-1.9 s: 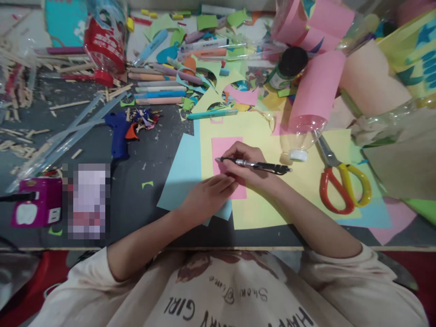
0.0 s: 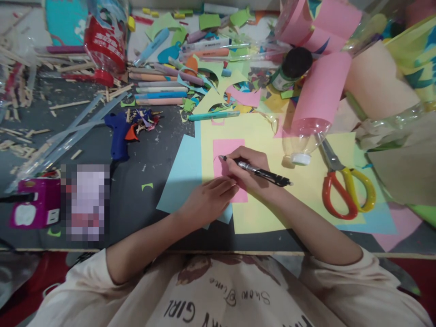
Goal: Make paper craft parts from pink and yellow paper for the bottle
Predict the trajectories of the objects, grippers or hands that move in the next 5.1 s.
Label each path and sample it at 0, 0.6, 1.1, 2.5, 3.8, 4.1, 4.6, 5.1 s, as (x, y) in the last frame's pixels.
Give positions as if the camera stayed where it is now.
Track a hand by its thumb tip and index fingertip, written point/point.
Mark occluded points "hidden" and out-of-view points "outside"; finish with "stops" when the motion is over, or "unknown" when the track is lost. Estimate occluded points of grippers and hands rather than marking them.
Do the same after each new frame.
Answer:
black pen: (256, 171) (258, 169) (272, 165) (259, 149) (276, 140) (264, 145) (269, 143) (276, 140)
left hand: (229, 195)/(237, 190) (228, 196)/(237, 188) (229, 195)/(237, 188) (233, 198)/(239, 175) stops
right hand: (226, 160)/(229, 168) (228, 158)/(233, 167) (241, 148)/(245, 156) (225, 144)/(235, 156) (238, 141)/(250, 153) (230, 142)/(241, 155) (233, 143)/(245, 154) (237, 140)/(250, 152)

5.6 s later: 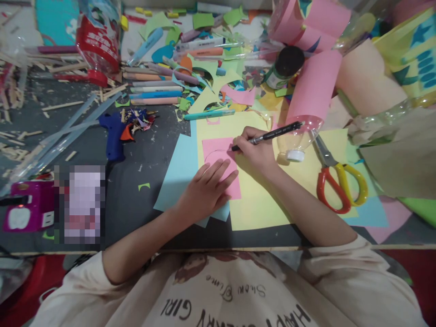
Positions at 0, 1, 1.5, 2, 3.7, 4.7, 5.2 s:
black pen: (267, 136) (270, 132) (267, 128) (269, 128) (273, 148) (241, 175) (241, 175)
folded pink paper: (221, 166) (221, 166) (221, 166) (221, 167) (218, 167) (212, 160) (207, 158)
red and yellow scissors: (334, 172) (334, 172) (334, 172) (334, 172) (334, 172) (334, 171) (363, 183)
right hand: (234, 142)/(246, 150) (238, 139)/(248, 148) (239, 141)/(251, 148) (239, 140)/(252, 148) (235, 131)/(239, 119) (330, 189)/(344, 168) (337, 185)/(351, 179)

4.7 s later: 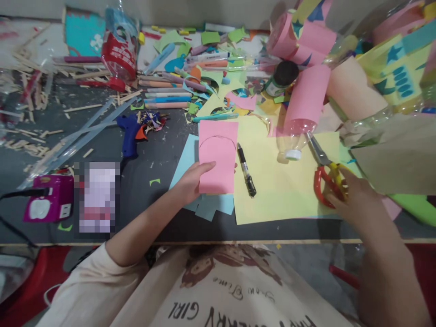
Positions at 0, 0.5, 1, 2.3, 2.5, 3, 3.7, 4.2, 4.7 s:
folded pink paper: (218, 157) (213, 155) (209, 152) (213, 156) (213, 156) (211, 155) (223, 147) (214, 143) (217, 144)
red and yellow scissors: (329, 170) (355, 179) hidden (258, 200) (257, 200) (254, 199) (251, 198) (245, 196) (254, 192)
left hand: (219, 162)/(222, 165) (212, 154)/(209, 163) (209, 154)/(204, 163) (208, 159)/(197, 169) (209, 159)/(200, 169) (206, 157)/(197, 165) (195, 171)/(221, 163) (213, 160)/(215, 176) (215, 169)/(213, 180)
right hand: (326, 186)/(338, 168) (332, 181)/(345, 177) unknown

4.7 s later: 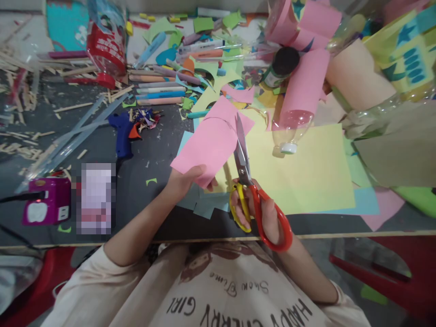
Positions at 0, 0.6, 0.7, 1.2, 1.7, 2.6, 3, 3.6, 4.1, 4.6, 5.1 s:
folded pink paper: (213, 142) (205, 141) (203, 140) (191, 141) (185, 148) (188, 142) (182, 147) (182, 145) (184, 142) (189, 144) (191, 141)
red and yellow scissors: (252, 191) (259, 195) (259, 195) (239, 198) (237, 197) (243, 199) (246, 199) (246, 198) (248, 198) (248, 201) (247, 202)
left hand: (211, 167)/(210, 179) (196, 156)/(196, 166) (194, 151)/(194, 163) (204, 167)/(209, 165) (203, 159)/(204, 176) (199, 155)/(198, 169) (203, 159)/(198, 171) (200, 160)/(197, 166) (199, 150)/(193, 158) (201, 154)/(194, 161) (199, 150)/(193, 162)
right hand: (268, 201)/(234, 186) (267, 205)/(240, 189) (264, 205)/(240, 190) (246, 204)/(223, 193) (249, 206)/(220, 194) unknown

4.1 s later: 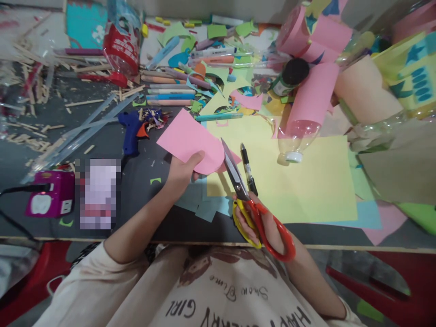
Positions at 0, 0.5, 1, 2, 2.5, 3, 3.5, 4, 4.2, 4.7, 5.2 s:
folded pink paper: (191, 144) (195, 146) (198, 143) (198, 139) (204, 143) (200, 140) (219, 159) (221, 164) (223, 166) (223, 174) (231, 160)
red and yellow scissors: (253, 204) (252, 207) (251, 208) (283, 197) (293, 163) (301, 164) stops
curved pink paper offcut: hidden hidden hidden (232, 168) (232, 168) (245, 158) (252, 135) (254, 133) (254, 132) (276, 150) (279, 167)
left hand: (205, 153)/(198, 160) (207, 157)/(199, 163) (205, 153)/(199, 164) (205, 147)/(194, 148) (212, 152)/(201, 148) (207, 148)/(195, 145) (222, 167)/(215, 156) (226, 171)/(217, 164) (229, 174)/(219, 166) (232, 187)/(216, 184) (210, 156)/(212, 148)
right hand: (266, 213)/(233, 208) (262, 215)/(232, 209) (259, 220)/(230, 205) (269, 203)/(270, 190) (292, 171)/(297, 157) (224, 170)/(219, 170) (245, 152)/(243, 147) (249, 151)/(244, 151) (245, 154)/(244, 155) (241, 158)/(232, 162) (234, 158)/(232, 150)

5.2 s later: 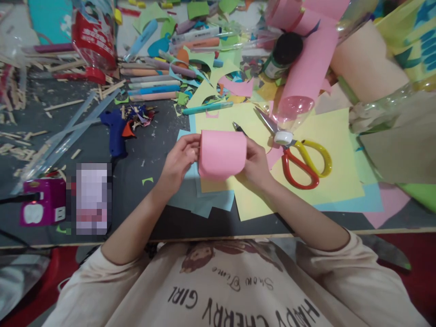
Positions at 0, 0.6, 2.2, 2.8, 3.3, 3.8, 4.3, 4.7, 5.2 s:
folded pink paper: (222, 154) (212, 139) (209, 153) (206, 156) (208, 153) (214, 157) (216, 158) (215, 159) (216, 163)
red and yellow scissors: (296, 153) (296, 153) (293, 151) (328, 169) (312, 177) (295, 186) (290, 184) (289, 183) (285, 185)
plastic bottle wrapped in pink paper: (307, 74) (307, 74) (307, 74) (309, 85) (303, 104) stops
left hand: (197, 152)/(201, 143) (203, 153)/(189, 133) (207, 159)/(210, 146) (205, 160)/(208, 146) (209, 164)/(211, 147) (214, 173)/(216, 154) (212, 174)/(217, 156) (212, 173)/(217, 156) (216, 174)/(220, 155)
right hand: (225, 152)/(223, 144) (220, 158)/(216, 132) (299, 169)/(299, 148) (316, 171)/(309, 157) unknown

